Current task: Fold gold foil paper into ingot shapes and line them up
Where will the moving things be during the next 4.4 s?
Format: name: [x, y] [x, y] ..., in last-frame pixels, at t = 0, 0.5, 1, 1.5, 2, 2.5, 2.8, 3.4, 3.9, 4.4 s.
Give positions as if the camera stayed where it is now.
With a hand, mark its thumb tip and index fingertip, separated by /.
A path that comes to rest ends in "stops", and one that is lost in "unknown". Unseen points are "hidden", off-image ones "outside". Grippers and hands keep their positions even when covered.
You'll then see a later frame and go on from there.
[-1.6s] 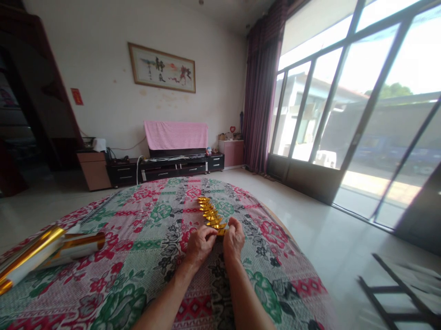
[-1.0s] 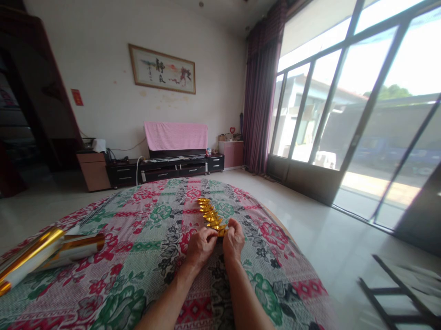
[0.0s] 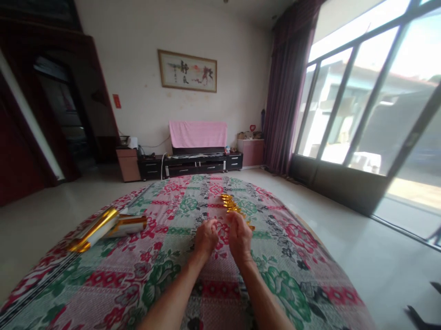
gold foil sheet with white back: hidden hidden [130, 224] [138, 226] [172, 219] [171, 224] [169, 229] [177, 227] [191, 232] [194, 223]
left hand: [212, 228]/[217, 222] [137, 226]/[143, 214] [126, 233]/[130, 219] [126, 234]/[129, 221] [138, 228]/[144, 216] [167, 224]/[163, 220] [161, 227]/[161, 223] [169, 229]/[171, 221] [180, 242]/[193, 233] [189, 237]/[193, 235]
right hand: [234, 219]/[228, 215] [163, 227]/[156, 226] [140, 227]/[134, 231] [146, 231]/[143, 234] [182, 225]/[184, 226] [184, 235]/[181, 236] [189, 238]/[182, 231] [187, 231]/[178, 229] [197, 221]/[188, 222] [199, 220]/[195, 220]

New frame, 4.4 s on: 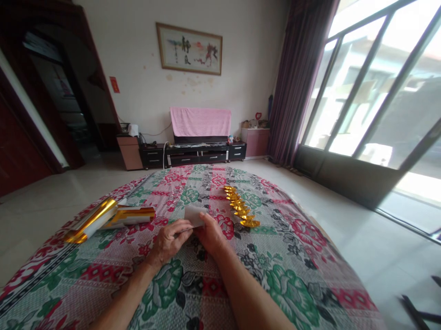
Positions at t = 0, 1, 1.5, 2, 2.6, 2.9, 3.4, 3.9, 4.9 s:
gold foil sheet with white back: [195, 216] [188, 223] [191, 221] [199, 216] [198, 216] [199, 216] [199, 216] [200, 218] [199, 224]
left hand: [190, 232]/[194, 230] [185, 223]/[181, 214] [187, 221]/[188, 223] [195, 214]/[197, 216] [193, 213]/[196, 215] [193, 213]/[195, 216] [193, 212]/[196, 216] [192, 213]/[193, 218] [192, 218]/[193, 224]
right hand: [201, 214]/[197, 213] [194, 216]/[188, 216] [198, 215]/[193, 216] [207, 212]/[205, 208] [206, 211]/[204, 208] [208, 210]/[205, 208] [209, 209]/[205, 208] [208, 210]/[205, 211] [207, 217]/[205, 221]

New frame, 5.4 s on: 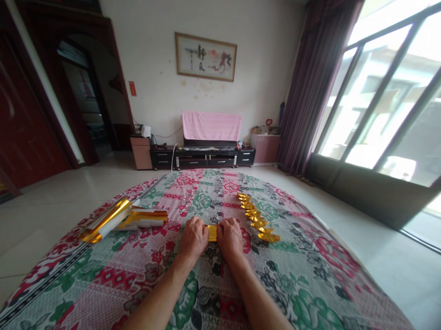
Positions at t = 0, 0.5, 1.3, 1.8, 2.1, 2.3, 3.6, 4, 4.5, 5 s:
left hand: [204, 226]/[205, 231] [205, 226]/[206, 230] [210, 236]/[206, 232] [204, 238]/[205, 231] [200, 239]/[204, 232] [199, 239]/[204, 232] [206, 238]/[205, 231] [201, 239]/[204, 231] [206, 233]/[205, 231] [209, 237]/[206, 230]
right hand: [222, 226]/[219, 229] [222, 227]/[220, 223] [218, 235]/[219, 230] [220, 236]/[219, 231] [223, 236]/[219, 230] [224, 236]/[219, 230] [221, 236]/[220, 231] [224, 236]/[219, 231] [225, 237]/[219, 231] [220, 233]/[218, 224]

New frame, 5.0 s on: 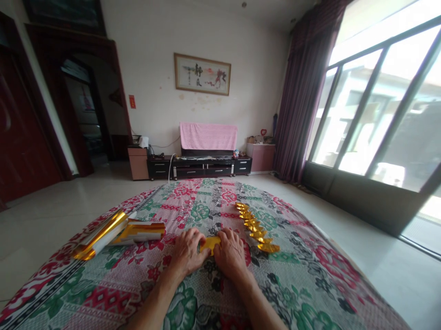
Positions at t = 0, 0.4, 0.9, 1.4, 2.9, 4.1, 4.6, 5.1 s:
gold foil sheet with white back: [211, 244] [209, 245] [209, 237] [209, 236] [205, 231] [211, 231] [212, 236] [208, 243]
left hand: [208, 249]/[205, 242] [206, 248]/[204, 239] [205, 239]/[202, 225] [206, 237]/[205, 242] [198, 226]/[199, 230] [204, 234]/[207, 234] [203, 241]/[207, 240] [201, 247]/[206, 247]
right hand: [219, 244]/[217, 235] [220, 243]/[216, 240] [222, 235]/[217, 233] [221, 235]/[218, 232] [218, 246]/[212, 228] [220, 234]/[214, 233] [221, 230]/[219, 225] [219, 241]/[210, 243]

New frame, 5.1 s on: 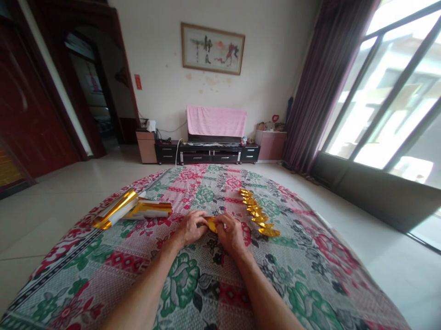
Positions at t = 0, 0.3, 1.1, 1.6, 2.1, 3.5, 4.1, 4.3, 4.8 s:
gold foil sheet with white back: [212, 224] [208, 223] [211, 222] [211, 220] [210, 221] [215, 214] [212, 217] [215, 218] [215, 215]
left hand: [205, 227]/[209, 227] [204, 229]/[209, 229] [206, 224]/[209, 222] [206, 220]/[210, 215] [205, 224]/[208, 220] [201, 219]/[208, 207] [206, 213]/[208, 209] [207, 216]/[211, 214] [207, 217]/[211, 216]
right hand: [222, 223]/[213, 224] [219, 227]/[212, 227] [219, 224]/[212, 229] [220, 219]/[216, 219] [221, 219]/[215, 222] [222, 210]/[218, 207] [218, 215]/[212, 211] [217, 215]/[214, 211] [222, 216]/[217, 208]

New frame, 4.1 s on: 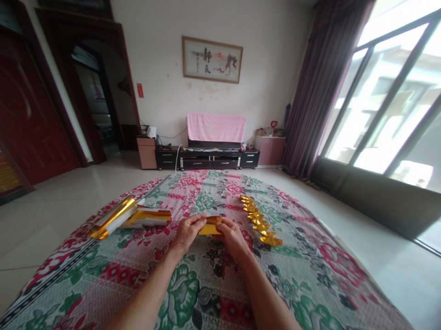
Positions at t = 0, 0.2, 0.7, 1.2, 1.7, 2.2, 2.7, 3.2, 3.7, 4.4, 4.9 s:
right hand: [218, 223]/[212, 218] [217, 223]/[214, 219] [222, 224]/[216, 215] [218, 224]/[219, 215] [217, 222]/[215, 216] [220, 220]/[216, 217] [222, 224]/[217, 220] [220, 222]/[217, 222] [222, 219]/[220, 217] [221, 220]/[222, 215] [224, 218]/[224, 215]

